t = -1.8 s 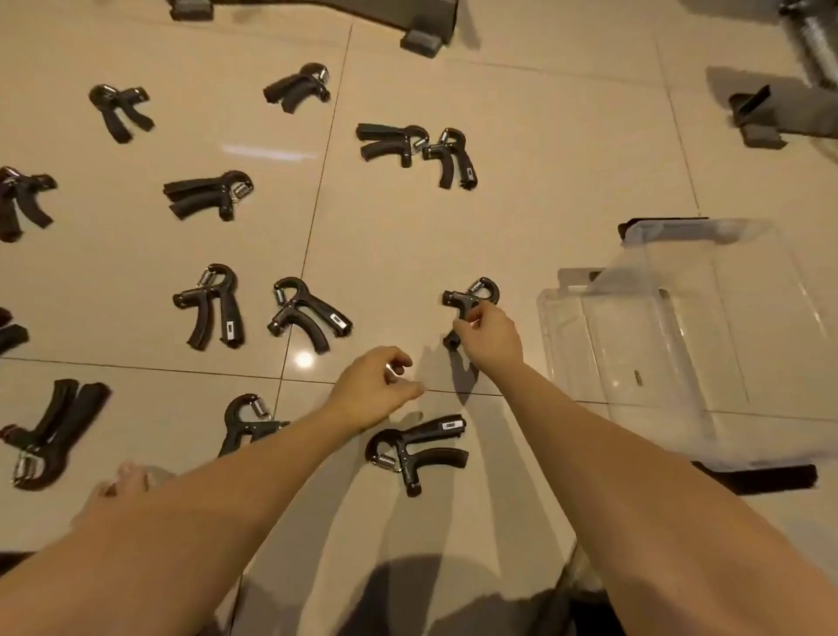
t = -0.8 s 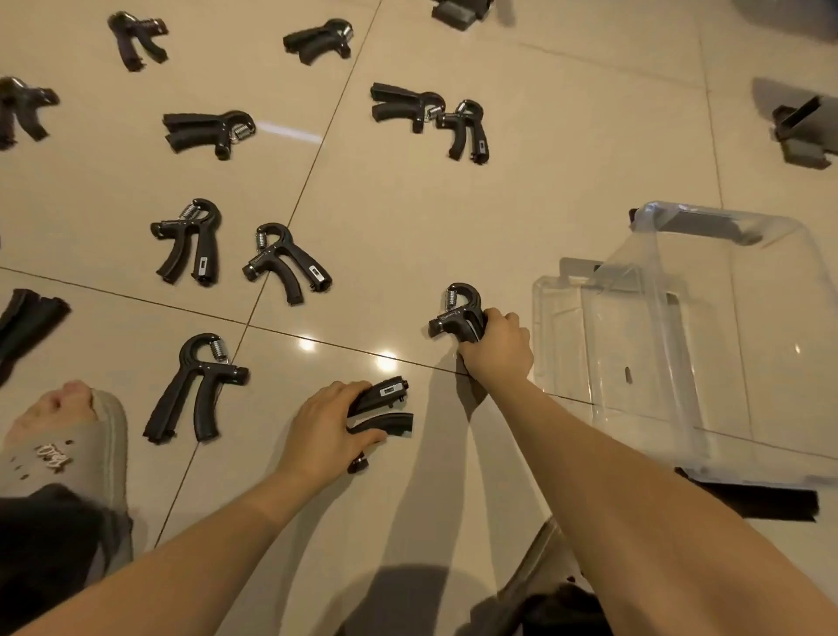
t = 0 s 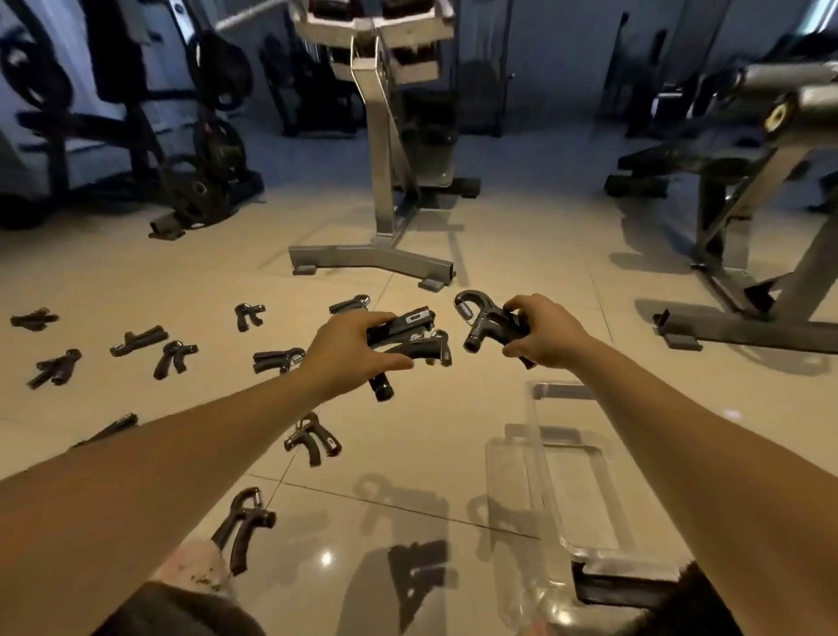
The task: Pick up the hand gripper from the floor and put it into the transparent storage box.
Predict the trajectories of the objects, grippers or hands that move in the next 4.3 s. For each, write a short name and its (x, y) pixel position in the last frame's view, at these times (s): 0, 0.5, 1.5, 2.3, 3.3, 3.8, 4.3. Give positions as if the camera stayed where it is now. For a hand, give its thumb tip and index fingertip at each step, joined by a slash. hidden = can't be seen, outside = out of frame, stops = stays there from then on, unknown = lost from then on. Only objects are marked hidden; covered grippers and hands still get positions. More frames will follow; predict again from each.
black hand gripper: (492, 324) (541, 341) (558, 474) (532, 459) (541, 454) stops
black hand gripper: (395, 344) (412, 320) (497, 384) (483, 391) (515, 376) (522, 352) (527, 359)
left hand: (413, 358)/(396, 313) (437, 337)/(436, 295) (508, 404)/(509, 383) (493, 411)/(495, 391) (531, 394)/(531, 382) (514, 361)/(520, 349) (517, 332)/(520, 341)
right hand: (504, 351)/(505, 312) (553, 357)/(543, 316) (579, 461)/(568, 450) (557, 448)/(545, 433) (529, 395)/(527, 375) (546, 364)/(549, 365) (547, 389)/(542, 350)

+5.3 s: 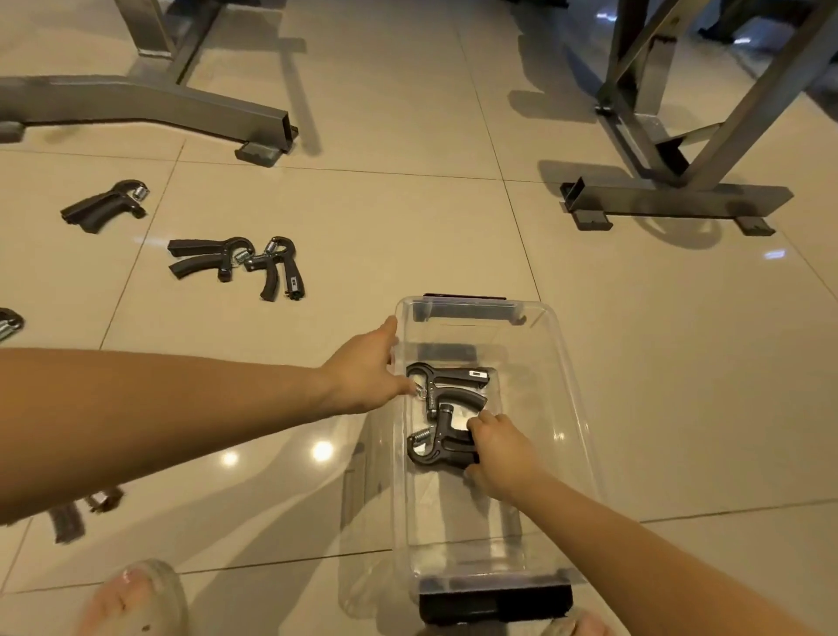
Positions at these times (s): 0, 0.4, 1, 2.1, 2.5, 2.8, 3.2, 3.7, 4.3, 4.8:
black hand gripper: (278, 268) (278, 268) (278, 268) (278, 268) (271, 265) (278, 261) (277, 293) (296, 289) (466, 484) (438, 485)
black hand gripper: hidden hidden hidden (49, 483) (122, 412) (147, 382) (148, 376) (183, 320) (361, 403) (395, 404)
left hand: (422, 384)/(399, 317) (412, 370)/(401, 302) (407, 385)/(397, 310) (84, 479)/(10, 460) (139, 438)/(88, 395) (157, 404)/(123, 373) (155, 398)/(129, 384) (198, 363)/(156, 316) (357, 451)/(342, 397) (380, 446)/(380, 395)
right hand: (466, 467)/(471, 436) (458, 459)/(465, 418) (443, 448)/(458, 414) (201, 347)/(233, 318) (254, 297)/(286, 270) (263, 285)/(296, 266) (286, 311)/(301, 294) (332, 323)/(322, 266) (491, 510)/(475, 456) (470, 499)/(451, 457)

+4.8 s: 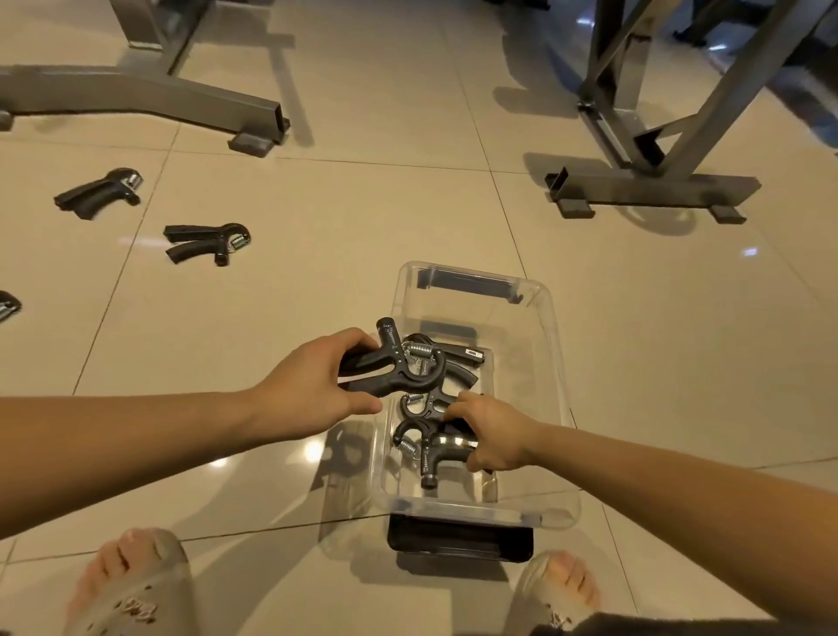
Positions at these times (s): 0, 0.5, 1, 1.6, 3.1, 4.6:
black hand gripper: (427, 408) (427, 408) (434, 397) (444, 413) stops
black hand gripper: (395, 365) (392, 346) (392, 346) (427, 347) (441, 364) (438, 371)
left hand: (383, 403)/(382, 357) (384, 384)/(382, 339) (385, 385)/(382, 340) (426, 350)/(397, 315) (411, 336)/(408, 331) (338, 403)/(339, 344)
right hand: (466, 461)/(447, 424) (458, 463)/(443, 431) (446, 417)/(438, 393) (469, 307)/(460, 299) (451, 385)/(446, 334) (414, 352)/(413, 326)

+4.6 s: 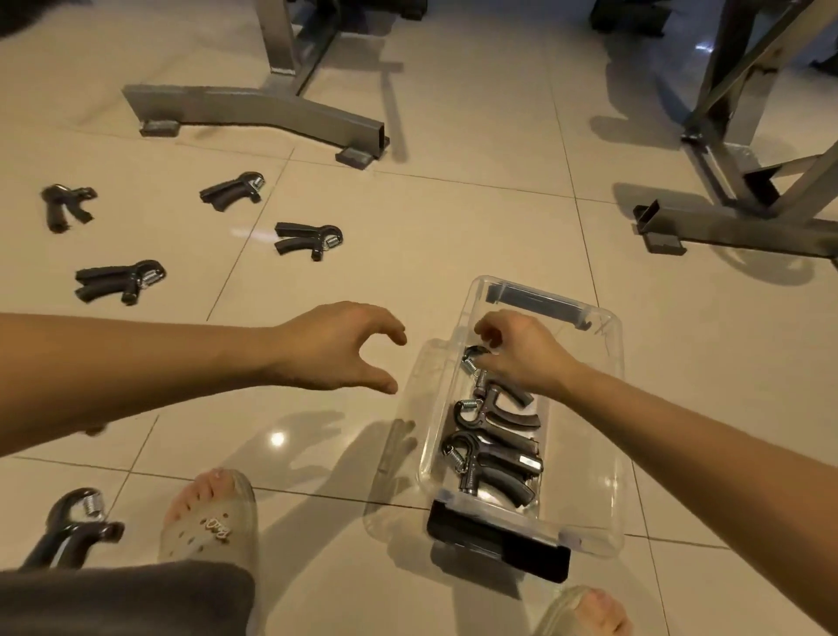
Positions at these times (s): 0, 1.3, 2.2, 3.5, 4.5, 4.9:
black hand gripper: hidden outside (75, 383) (345, 271) (542, 354) (502, 370)
black hand gripper: (72, 531) (72, 531) (58, 514) (187, 285) (452, 297) (467, 297)
left hand: (402, 386)/(409, 337) outside (43, 540)/(35, 510) (180, 324)/(167, 244) (466, 319)/(447, 268) (475, 313)/(464, 275)
right hand: (474, 358)/(476, 333) outside (68, 412)/(105, 364) (371, 306)/(370, 249) (559, 368)/(554, 347) (523, 387)/(512, 359)

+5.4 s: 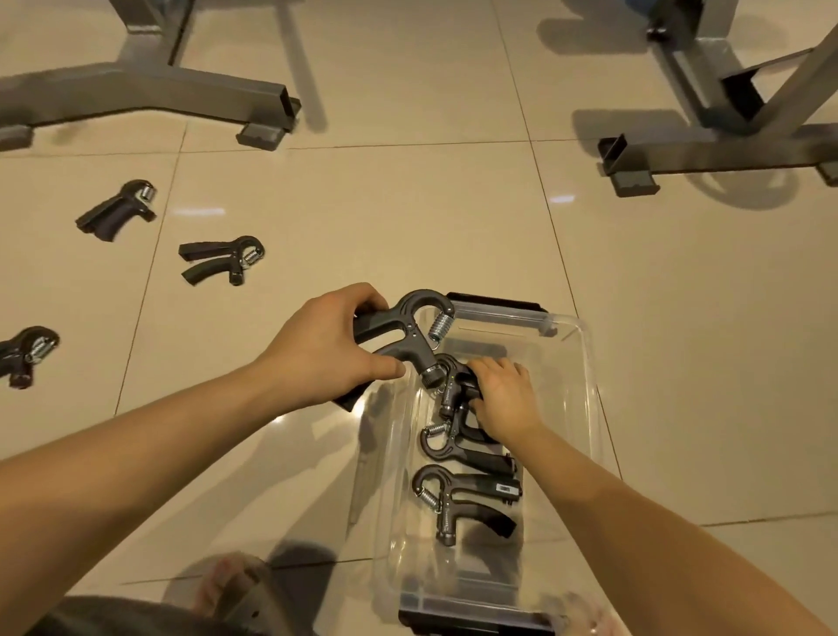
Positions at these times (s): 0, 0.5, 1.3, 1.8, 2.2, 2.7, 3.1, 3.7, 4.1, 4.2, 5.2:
black hand gripper: (405, 338) (405, 329) (529, 419) (520, 345) (495, 340) (486, 406) (457, 437) (455, 437) (478, 448) stops
left hand: (404, 365)/(391, 321) (419, 361)/(391, 307) (506, 333)/(506, 304) (453, 312)/(446, 325) (449, 328)/(439, 333) (404, 481)/(401, 376) (386, 508)/(400, 370) (399, 511)/(410, 366) (414, 531)/(418, 380) (415, 528)/(413, 371) outside
right hand: (476, 403)/(468, 366) (475, 346)/(478, 332) (587, 373)/(570, 382) (517, 372)/(555, 283) (498, 382)/(521, 318) (487, 444)/(511, 408) (462, 461)/(475, 429) (463, 463)/(471, 422) (480, 431)/(492, 404) (473, 408)/(489, 375) (66, 281)/(84, 231)

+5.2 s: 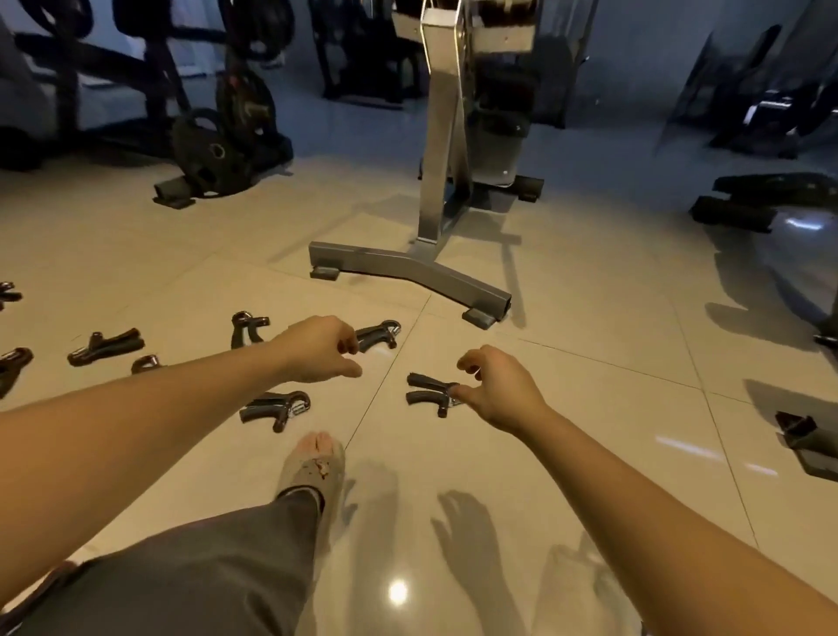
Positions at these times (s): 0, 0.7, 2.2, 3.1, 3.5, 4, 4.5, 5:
black hand gripper: (436, 393) (429, 385) (571, 417) outside (748, 626) (736, 610) (739, 584) (751, 567)
black hand gripper: (373, 336) (375, 331) (478, 367) (645, 635) outside outside outside outside
left hand: (364, 369)/(357, 350) (375, 353)/(371, 331) (474, 383)/(470, 349) (685, 577)/(635, 606) outside/(699, 586) (727, 631)/(679, 588) (696, 600)/(665, 588) (726, 615)/(690, 616)
right hand: (446, 387)/(457, 362) (420, 391)/(425, 376) (542, 416)/(567, 389) outside/(777, 602) outside/(734, 571) (733, 624)/(719, 556) outside/(798, 553) outside/(777, 534)

